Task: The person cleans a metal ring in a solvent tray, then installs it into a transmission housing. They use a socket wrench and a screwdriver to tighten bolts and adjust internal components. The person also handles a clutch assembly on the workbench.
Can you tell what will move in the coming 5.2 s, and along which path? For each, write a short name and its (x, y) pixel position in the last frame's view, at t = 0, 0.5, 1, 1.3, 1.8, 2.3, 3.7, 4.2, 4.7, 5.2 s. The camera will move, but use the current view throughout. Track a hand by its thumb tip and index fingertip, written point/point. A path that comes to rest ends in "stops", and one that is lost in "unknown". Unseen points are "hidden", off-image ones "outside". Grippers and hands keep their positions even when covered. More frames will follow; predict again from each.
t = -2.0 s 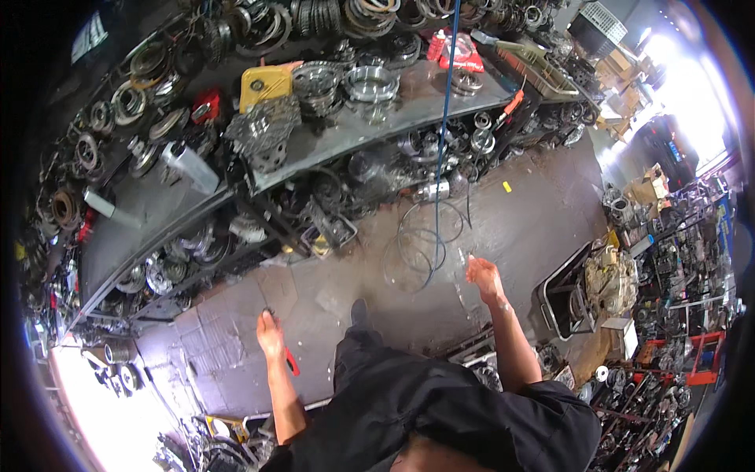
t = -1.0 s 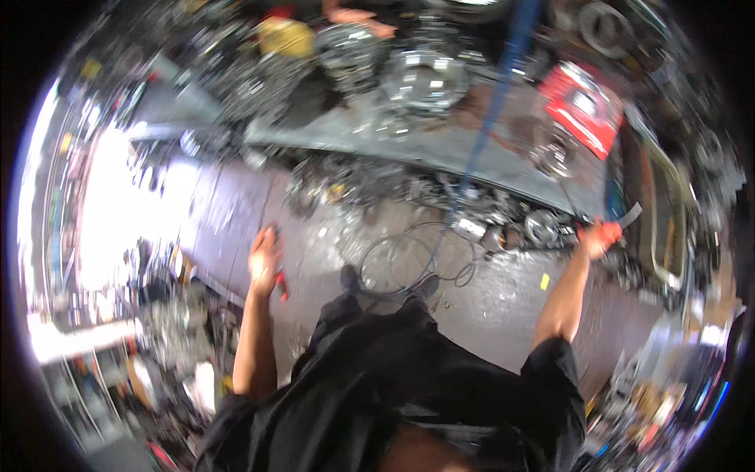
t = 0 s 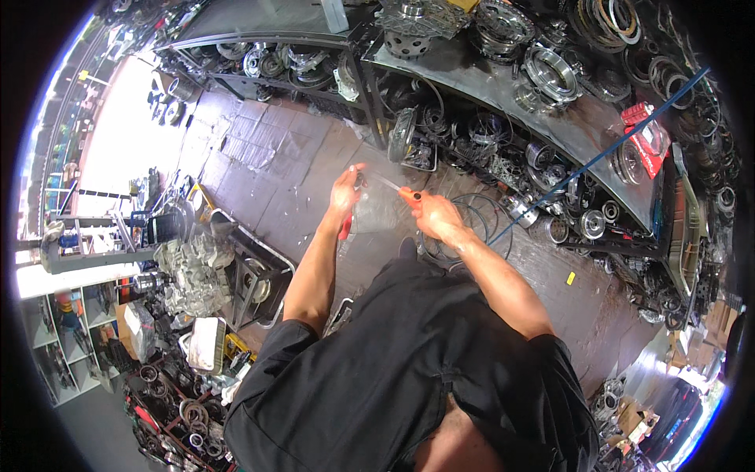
red-handled ratchet wrench: (349, 212) (351, 186) (399, 191) (436, 206) (507, 200) (433, 368) (326, 396) (343, 388) (341, 384) (330, 398)
orange air blow gun: (412, 197) (420, 185) (539, 185) (573, 148) (569, 159) stops
left hand: (352, 167)/(365, 167) (364, 172)/(366, 156) (404, 148)/(402, 136) (444, 165)/(442, 148) (535, 189)/(535, 183) (448, 377)/(448, 374) (346, 384)/(344, 385) (350, 377)/(349, 382) stops
right hand: (421, 214)/(403, 200) (420, 208)/(410, 193) (520, 185)/(523, 174) (559, 143)/(568, 143) (497, 239)/(506, 227) (429, 364)/(433, 364) (344, 386)/(334, 384) (353, 390)/(354, 382) (348, 384)/(350, 378) (345, 384)/(341, 383)

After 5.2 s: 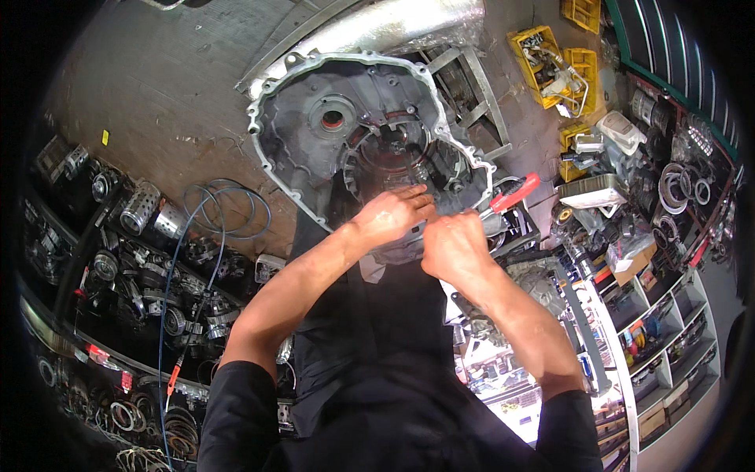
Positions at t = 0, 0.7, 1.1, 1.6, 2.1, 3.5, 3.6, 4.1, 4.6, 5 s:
red-handled ratchet wrench: (486, 212) (478, 248) (464, 257) (461, 260) (459, 260) (464, 265) (465, 263) (467, 265) (433, 264) (466, 239)
chrome socket extension bar: (423, 217) (426, 215) (421, 214) (423, 217) (424, 218) (421, 228) (423, 227) (422, 227) (415, 223) (404, 208)
dark steel socket extension bar: hidden (412, 172) (409, 169) (411, 172) (411, 172) (403, 178) (403, 178) (405, 180) (404, 179) (395, 170)
left hand: (415, 218)/(428, 207) (291, 73)/(280, 51) (291, 78)/(280, 56) (289, 82)/(278, 60) (288, 83)/(278, 61) (402, 171)/(414, 180) (403, 169)/(415, 178) (402, 173)/(414, 182) (399, 168)/(413, 177) (354, 139)/(348, 146)
right hand: (427, 249)/(438, 236) (429, 254)/(437, 237) (420, 258)/(429, 244) (422, 263)/(429, 250) (424, 264)/(430, 252) (424, 266)/(428, 249) (426, 264)/(429, 246) (428, 264)/(431, 248) (413, 264)/(408, 246) (408, 256)/(420, 241)

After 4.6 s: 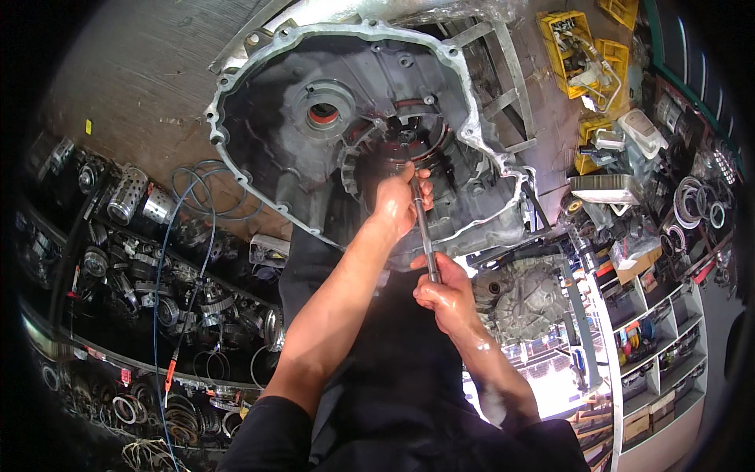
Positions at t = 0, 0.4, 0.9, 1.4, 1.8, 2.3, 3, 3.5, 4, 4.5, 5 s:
red-handled ratchet wrench: (444, 290) (486, 268) (462, 285) (443, 290) (445, 291) (442, 287) (467, 299) (465, 297) (483, 289) (504, 270) (489, 287)
chrome socket extension bar: (425, 235) (414, 222) (426, 234) (424, 237) (425, 238) (424, 237) (430, 252) (429, 250) (432, 237) (434, 232) (427, 238)
left hand: (408, 162)/(425, 174) (354, 137)/(347, 142) (240, 47)/(245, 22) (237, 45)/(243, 25) (240, 47)/(242, 23) (249, 48)/(224, 17) (419, 181)/(432, 193) (421, 184)/(433, 197) (419, 176)/(428, 183) (243, 19)/(252, 19) (232, 23)/(264, 30)
right hand: (421, 289)/(416, 266) (416, 283)/(431, 264) (421, 293)/(431, 275) (412, 295)/(421, 276) (413, 298)/(422, 278) (417, 290)/(421, 275) (426, 297)/(435, 281) (426, 293)/(434, 279) (437, 285)/(440, 271) (441, 291)/(449, 266) (427, 299)/(438, 280)

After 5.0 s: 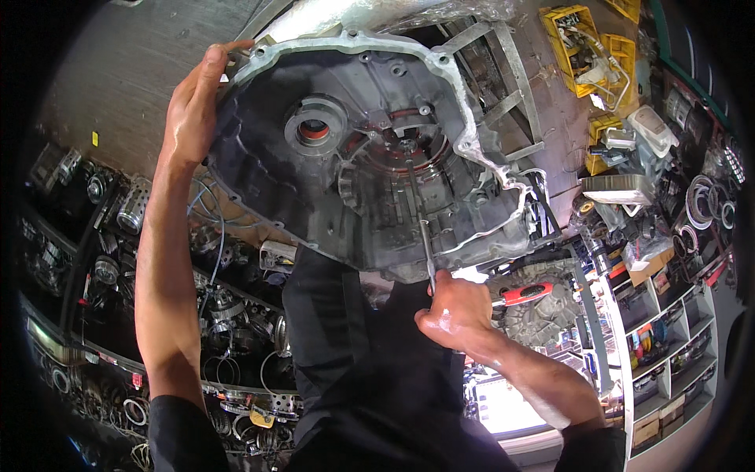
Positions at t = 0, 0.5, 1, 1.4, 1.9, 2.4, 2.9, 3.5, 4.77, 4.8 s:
red-handled ratchet wrench: (492, 302) (491, 303) (491, 303) (491, 304) (487, 301) (504, 288) (502, 298) (501, 297) (477, 294) (479, 292)
chrome socket extension bar: (428, 251) (430, 253) (432, 256) (432, 256) (434, 253) (439, 246) (445, 252) (446, 254) (445, 243) (448, 244)
dark steel socket extension bar: (416, 195) (416, 194) (418, 195) (418, 194) (421, 194) (422, 193) (421, 183) (420, 183) (428, 184) (430, 183)
left hand: (210, 46)/(248, 47) (208, 48)/(249, 48) (205, 48)/(244, 48) (200, 49)/(238, 47) (214, 48)/(224, 36) (414, 183)/(427, 196) (424, 180)/(437, 191) (432, 189)/(424, 196) (216, 64)/(213, 73) (216, 64)/(214, 74)
right hand: (427, 315)/(440, 295) (426, 314)/(439, 295) (429, 314)/(442, 295) (429, 315)/(442, 295) (428, 311)/(441, 292) (444, 297)/(458, 276) (450, 301)/(459, 279) (446, 297)/(448, 271) (442, 305)/(449, 290) (444, 303)/(451, 288)

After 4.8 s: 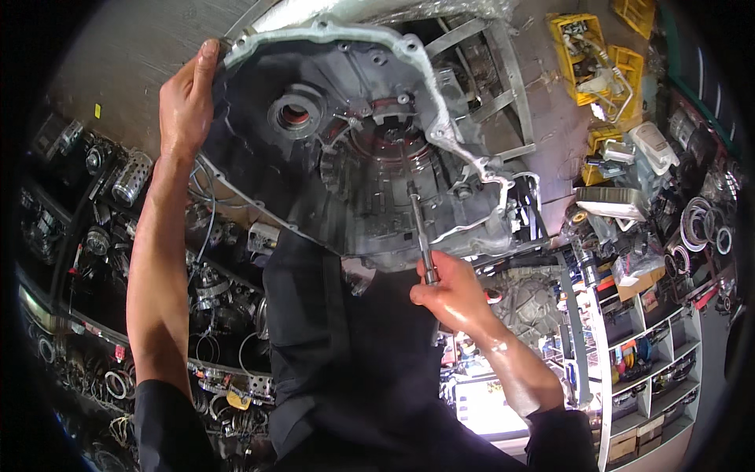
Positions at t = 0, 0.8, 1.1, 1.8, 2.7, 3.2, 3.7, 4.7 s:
red-handled ratchet wrench: (451, 286) (465, 306) (463, 303) (429, 298) (423, 293) (446, 296) (457, 305) (478, 285)
chrome socket extension bar: (422, 234) (418, 248) (416, 246) (411, 243) (403, 240) (405, 241) (414, 256) (415, 240)
dark steel socket extension bar: (409, 172) (400, 176) (397, 173) (396, 182) (392, 178) (395, 178) stops
left hand: (212, 46)/(212, 55) (403, 166)/(417, 177) (400, 167)/(413, 177) (365, 146)/(352, 135) (198, 51)/(211, 56) (269, 114)/(262, 109) (399, 175)/(412, 187) (264, 103)/(258, 86)
right hand: (413, 293)/(423, 279) (413, 302)/(424, 289) (413, 299)/(424, 286) (403, 295)/(412, 283) (391, 299)/(402, 288) (397, 294)/(409, 282) (409, 302)/(419, 290) (414, 293)/(425, 281)

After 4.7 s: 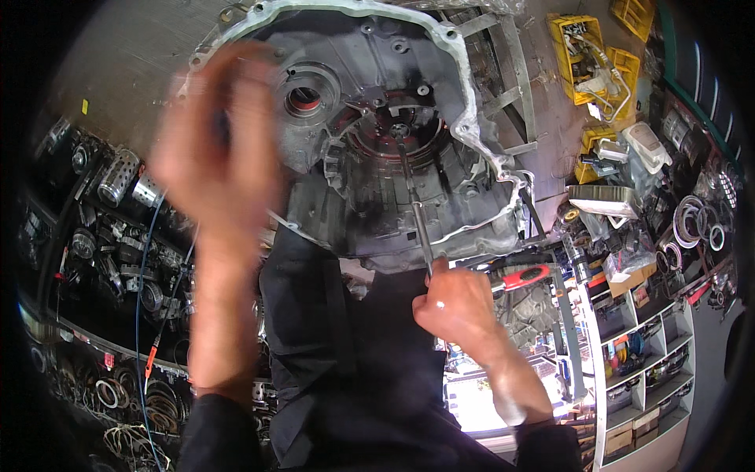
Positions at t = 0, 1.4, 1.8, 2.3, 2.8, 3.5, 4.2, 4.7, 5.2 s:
red-handled ratchet wrench: (490, 286) (466, 298) (473, 333) (375, 450) (232, 388) (195, 397) hidden hidden hidden
chrome socket extension bar: (423, 240) (416, 240) (418, 270) (324, 411) (226, 380) (198, 399) hidden hidden hidden
dark steel socket extension bar: (408, 175) (404, 174) (415, 173) (239, 326) (228, 330) (181, 338) (135, 345) stops
small chrome socket: hidden hidden hidden (216, 403) (212, 382) (201, 407) (89, 362) (72, 335) (73, 338)
left hand: (273, 82)/(267, 63) (317, 116)/(301, 100) (410, 175)/(422, 193) (231, 358)/(245, 369) (227, 379)/(229, 372) (197, 408)/(194, 405) (91, 364)/(91, 362) (73, 339)/(72, 333) (73, 341)/(73, 336)
right hand: (423, 296)/(434, 282) (405, 293)/(416, 278) (403, 331)/(426, 312) (363, 440)/(369, 438) (231, 382)/(232, 380) (197, 402)/(193, 385) unknown

